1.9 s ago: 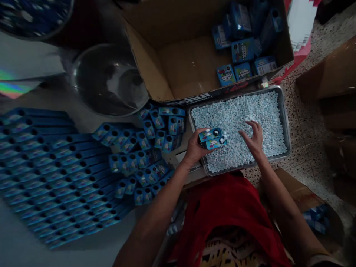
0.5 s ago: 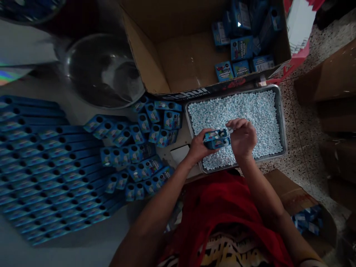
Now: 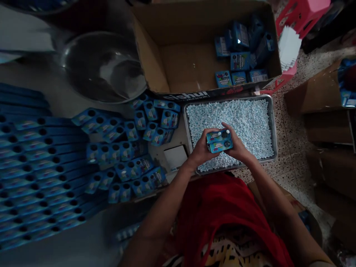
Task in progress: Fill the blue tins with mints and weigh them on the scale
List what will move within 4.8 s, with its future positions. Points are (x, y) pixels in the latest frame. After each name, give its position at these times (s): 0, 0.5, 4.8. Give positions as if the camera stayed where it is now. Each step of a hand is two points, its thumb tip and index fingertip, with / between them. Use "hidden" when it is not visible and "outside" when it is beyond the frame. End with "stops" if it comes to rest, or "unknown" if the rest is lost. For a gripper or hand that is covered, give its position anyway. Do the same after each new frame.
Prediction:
blue mint tin: (218, 136) (203, 143) (31, 93)
blue mint tin: (221, 146) (207, 152) (49, 97)
left hand: (222, 151)/(216, 132) (208, 153)/(203, 138) unknown
right hand: (220, 149)/(220, 125) (215, 150)/(211, 128) (167, 139)/(167, 124)

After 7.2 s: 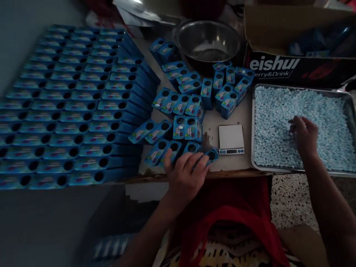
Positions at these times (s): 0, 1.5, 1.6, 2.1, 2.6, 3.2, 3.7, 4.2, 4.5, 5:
blue mint tin: (209, 156) (198, 164) (196, 161) (197, 156) (250, 137) (282, 126) (290, 124) (294, 124) (271, 120) (234, 128)
left hand: (207, 163)/(209, 158) (199, 166)/(191, 158) (198, 165)/(184, 154) (203, 158)/(192, 144) (253, 146)/(250, 126) (278, 136)/(288, 116) (290, 133)/(300, 112) (300, 127)/(293, 114) (278, 128)/(268, 112) (241, 133)/(230, 118)
right hand: (295, 116)/(288, 123) (228, 157)/(221, 152) (228, 158)/(222, 151) (226, 157)/(222, 153) (273, 141)/(275, 130) (328, 104)/(316, 109) outside/(341, 95) (326, 115)/(324, 121) (318, 122)/(321, 125) (269, 117)/(274, 114)

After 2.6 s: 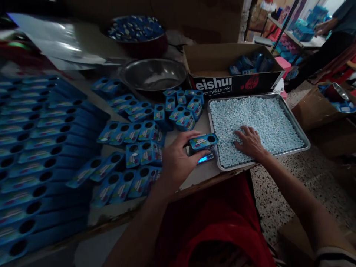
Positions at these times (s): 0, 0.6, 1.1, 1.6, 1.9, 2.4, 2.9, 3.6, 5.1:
blue mint tin: (203, 143) (230, 127) (236, 124) (240, 123) (218, 125) (193, 140) stops
left hand: (209, 150)/(200, 133) (233, 136)/(235, 118) (242, 131)/(242, 113) (246, 124)/(239, 115) (226, 129)/(216, 118) (199, 142)/(187, 132) (161, 150)/(148, 145) (160, 157)/(143, 147) (174, 144)/(170, 140)
right hand: (236, 142)/(235, 132) (255, 103)/(251, 108) (271, 94)/(261, 95) (266, 110)/(266, 115) (263, 117)/(265, 118) (218, 122)/(222, 119) (212, 126)/(213, 121) (198, 134)/(197, 132) unknown

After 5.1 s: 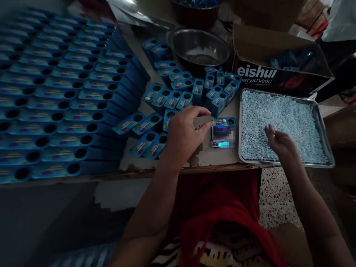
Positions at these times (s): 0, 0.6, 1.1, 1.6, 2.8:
blue mint tin: (224, 125) (225, 125) (228, 122) (233, 121) (226, 118)
left hand: (212, 122)/(210, 117) (225, 123)/(224, 122) (233, 117)/(232, 115) (233, 123)/(233, 117) (229, 124)/(220, 114)

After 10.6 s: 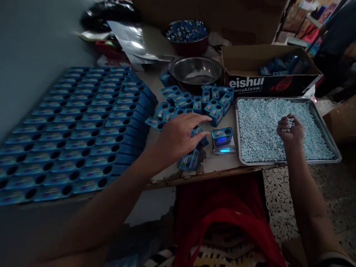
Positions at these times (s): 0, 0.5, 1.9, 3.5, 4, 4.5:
blue mint tin: (222, 136) (222, 136) (222, 136) (128, 41) hidden hidden
left hand: (208, 131)/(211, 121) (208, 135)/(213, 124) (198, 145)/(199, 132) (125, 38)/(128, 34) unknown
right hand: (289, 114)/(291, 117) (271, 120)/(274, 121) (233, 116)/(237, 117) (239, 116)/(243, 121) (244, 118)/(248, 123) (253, 132)/(253, 127)

